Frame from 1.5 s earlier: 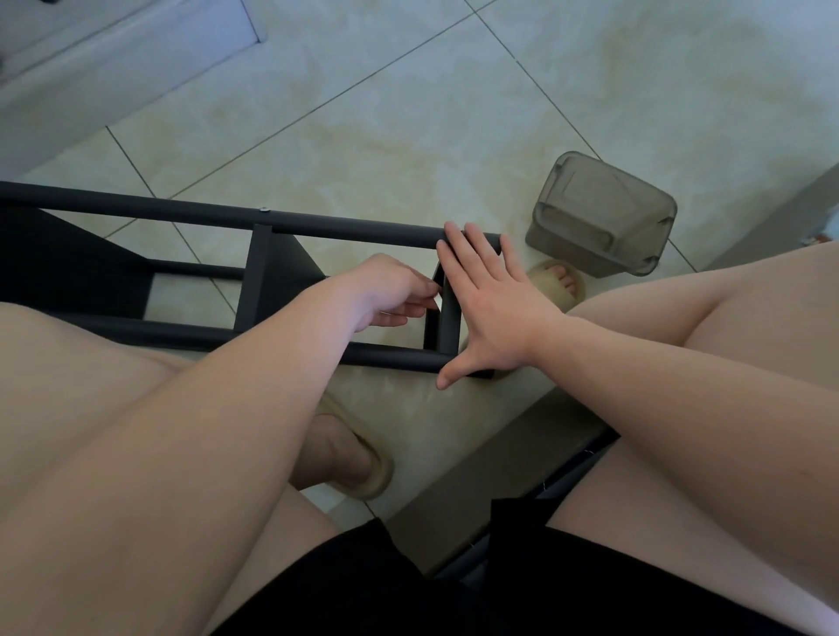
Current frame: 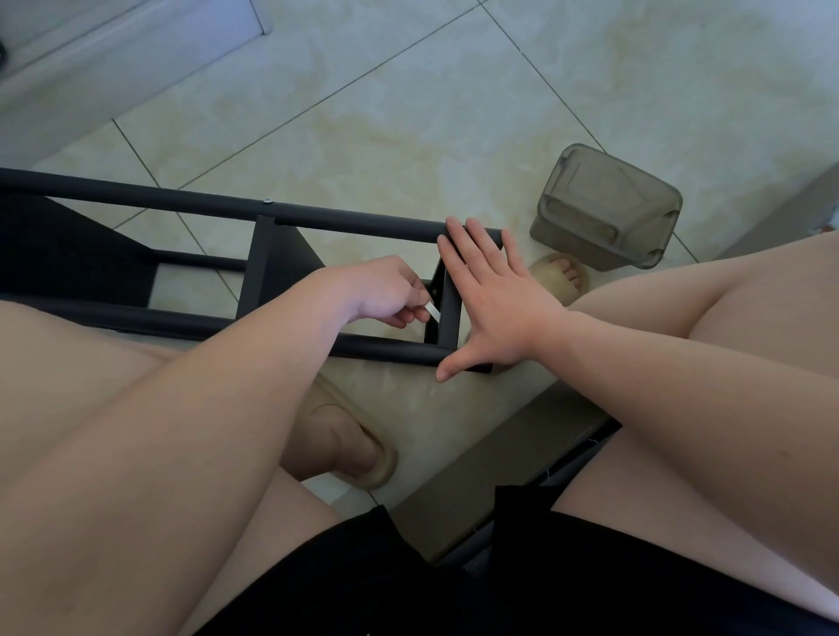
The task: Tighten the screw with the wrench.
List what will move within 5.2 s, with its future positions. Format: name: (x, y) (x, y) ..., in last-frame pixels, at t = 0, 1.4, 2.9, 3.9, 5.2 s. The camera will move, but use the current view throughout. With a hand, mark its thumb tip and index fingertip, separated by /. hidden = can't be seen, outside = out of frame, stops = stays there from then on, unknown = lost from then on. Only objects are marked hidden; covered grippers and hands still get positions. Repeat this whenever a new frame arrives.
small silver wrench: (431, 311) (428, 318) (437, 305) (427, 315) (389, 208)
left hand: (423, 294)/(427, 310) (413, 306)/(422, 311) (434, 294)/(437, 300) (412, 303)/(421, 310) (353, 210)/(365, 216)
right hand: (428, 374)/(444, 233) (427, 376)/(443, 234) (428, 373)/(444, 235) (428, 373)/(443, 234) (439, 273)/(443, 201)

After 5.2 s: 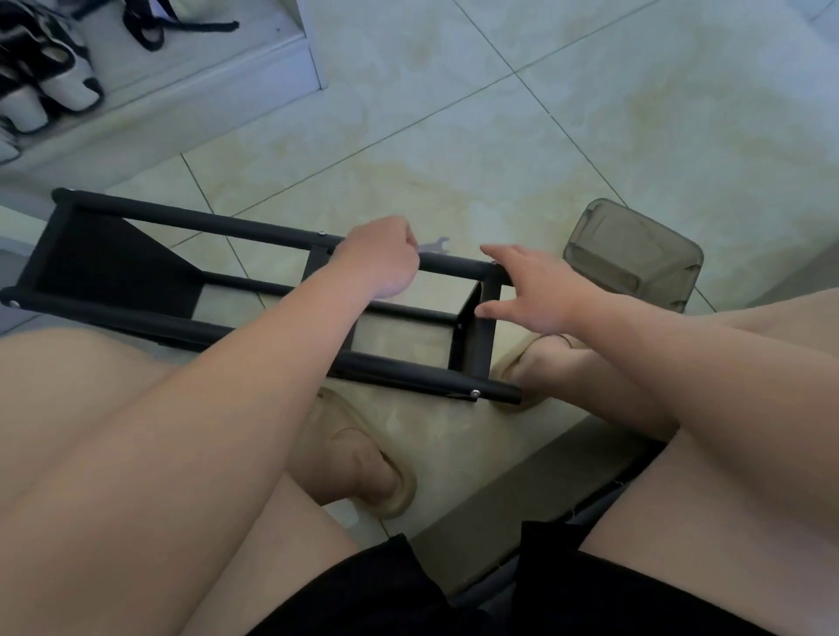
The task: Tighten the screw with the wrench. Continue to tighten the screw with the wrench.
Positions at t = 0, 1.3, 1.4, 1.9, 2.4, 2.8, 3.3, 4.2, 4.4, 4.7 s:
black metal shelf rack: (304, 299) (319, 216) (323, 217) (317, 228) (318, 241) (318, 221) (314, 226) stops
small silver wrench: (433, 247) (403, 238) (404, 245) (398, 260) (406, 229) (420, 265) (425, 277) (430, 259) stops
left hand: (400, 246)/(410, 252) (382, 240)/(387, 240) (384, 250)/(388, 248) (382, 265)/(383, 267) (385, 218)/(392, 226) (407, 260)/(413, 262) (416, 272)/(420, 270) (425, 251)/(428, 253) stops
right hand: (474, 308)/(481, 243) (462, 267)/(462, 247) (464, 272)/(462, 253) (447, 306)/(453, 286) (440, 311)/(451, 235) (431, 299)/(439, 226) (429, 299)/(435, 223) stops

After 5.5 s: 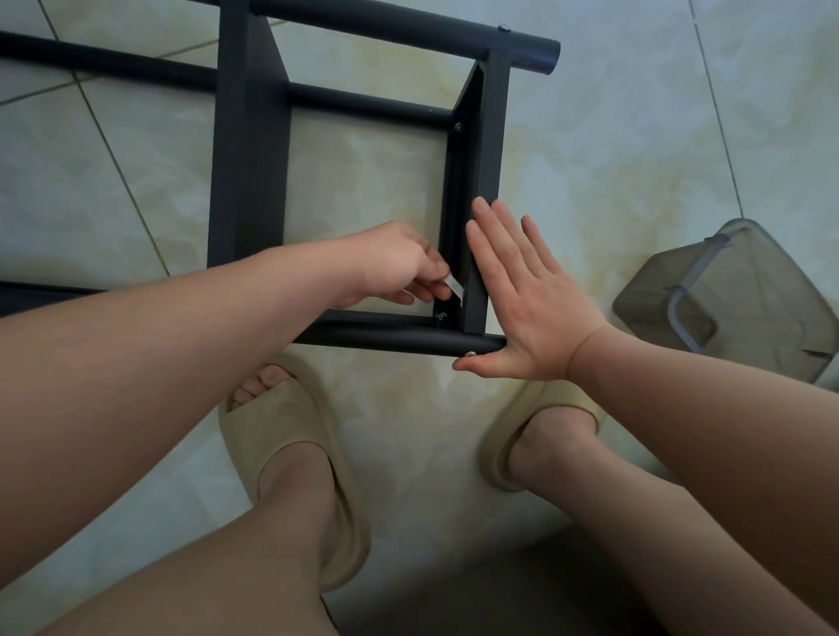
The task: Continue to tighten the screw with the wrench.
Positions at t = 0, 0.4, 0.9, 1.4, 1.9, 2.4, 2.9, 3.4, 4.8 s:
small silver wrench: (452, 285) (446, 293) (443, 305) (441, 308) (456, 290) (460, 264) (460, 273) (458, 281) (449, 304)
left hand: (446, 269)/(448, 279) (431, 282)/(435, 290) (422, 304)/(426, 313) (426, 309)/(429, 313) (456, 278)/(455, 278) (457, 241)/(460, 249) (460, 253)/(461, 259) (457, 258)/(457, 270) (433, 303)/(436, 312)

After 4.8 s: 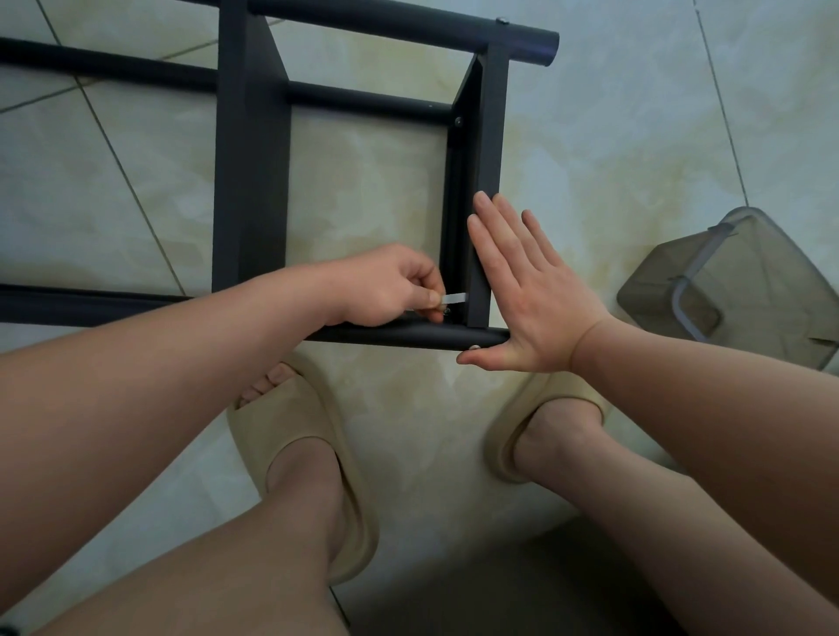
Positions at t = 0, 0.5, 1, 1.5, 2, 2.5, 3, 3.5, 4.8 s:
black metal shelf rack: (249, 173) (247, 172) (234, 167) (303, 165) (461, 163) (447, 155) (451, 148) stops
small silver wrench: (452, 299) (436, 296) (273, 196) (340, 172) (467, 187) (375, 226) (433, 252) (441, 236) (446, 233)
left hand: (436, 298)/(439, 307) (419, 302)/(414, 312) (243, 189)/(236, 203) (305, 196)/(318, 206) (432, 201)/(436, 220) (349, 231)/(352, 250) (411, 253)/(417, 251) (442, 221)/(438, 224) (445, 217)/(444, 224)
right hand: (451, 344)/(476, 215) (451, 349)/(474, 216) (422, 351)/(406, 283) (482, 317)/(489, 307) (529, 288)/(548, 221) (428, 325)/(453, 165) (435, 314)/(455, 174) (435, 310)/(460, 175) (436, 309)/(461, 173)

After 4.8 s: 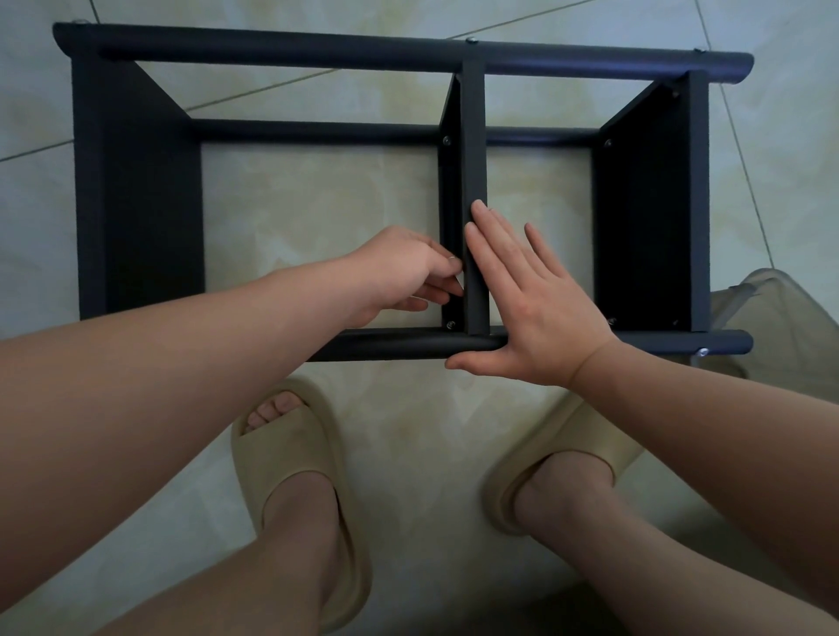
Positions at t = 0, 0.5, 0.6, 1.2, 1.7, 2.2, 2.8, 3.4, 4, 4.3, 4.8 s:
small silver wrench: (460, 278) (456, 288) (455, 290) (449, 304) (449, 316) (446, 300) (457, 277) (456, 274) (456, 284) (455, 288) (451, 294)
left hand: (460, 263)/(458, 269) (450, 275)/(452, 282) (446, 278)/(449, 285) (430, 298)/(435, 305) (431, 323)/(432, 330) (430, 294)/(435, 293) (460, 265)/(458, 261) (451, 252)/(456, 260) (453, 266)/(456, 277) (448, 271)/(451, 282) (439, 278)/(444, 293)

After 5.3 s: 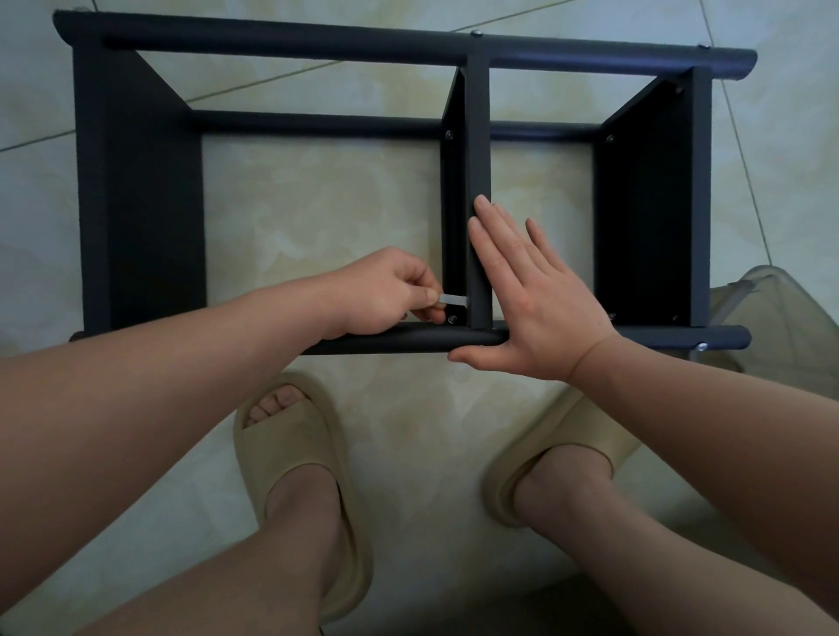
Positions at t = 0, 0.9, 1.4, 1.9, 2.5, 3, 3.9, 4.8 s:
black metal shelf rack: (473, 190) (471, 195) (467, 207) (466, 186) (411, 271) (482, 439) (468, 478) (483, 446)
small silver wrench: (451, 300) (424, 280) outside outside (306, 268) (385, 437) (397, 460) hidden
left hand: (436, 293)/(440, 307) (399, 286)/(404, 303) outside outside (231, 306)/(243, 257) (316, 469)/(332, 445) (340, 477)/(345, 476) (454, 448)/(460, 473)
right hand: (447, 343)/(480, 218) (447, 357)/(474, 217) (522, 56)/outside (523, 6)/outside (496, 354)/(498, 309) (553, 508)/(559, 454) (458, 635)/(493, 349) (451, 592)/(489, 348)

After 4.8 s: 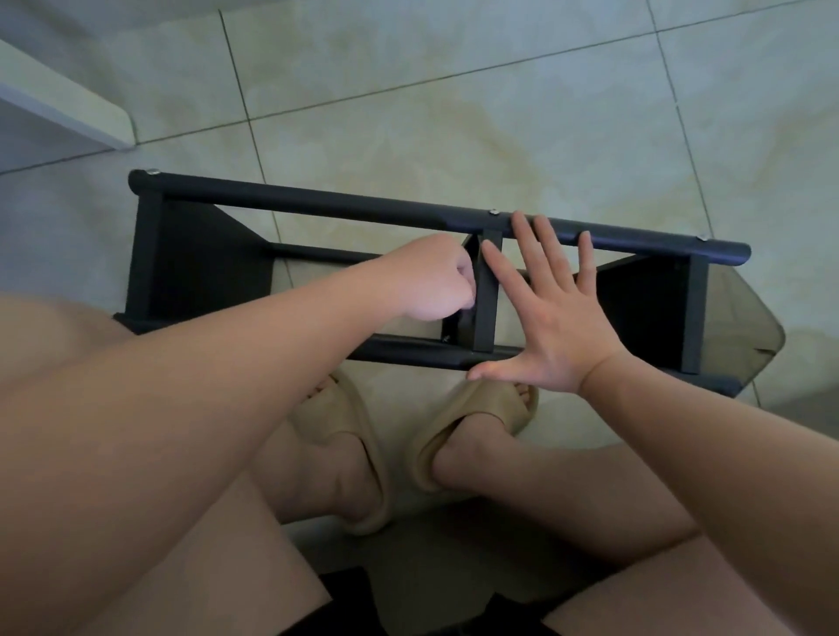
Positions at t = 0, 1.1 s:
left hand: (466, 295)/(469, 307) (464, 260)/(468, 266)

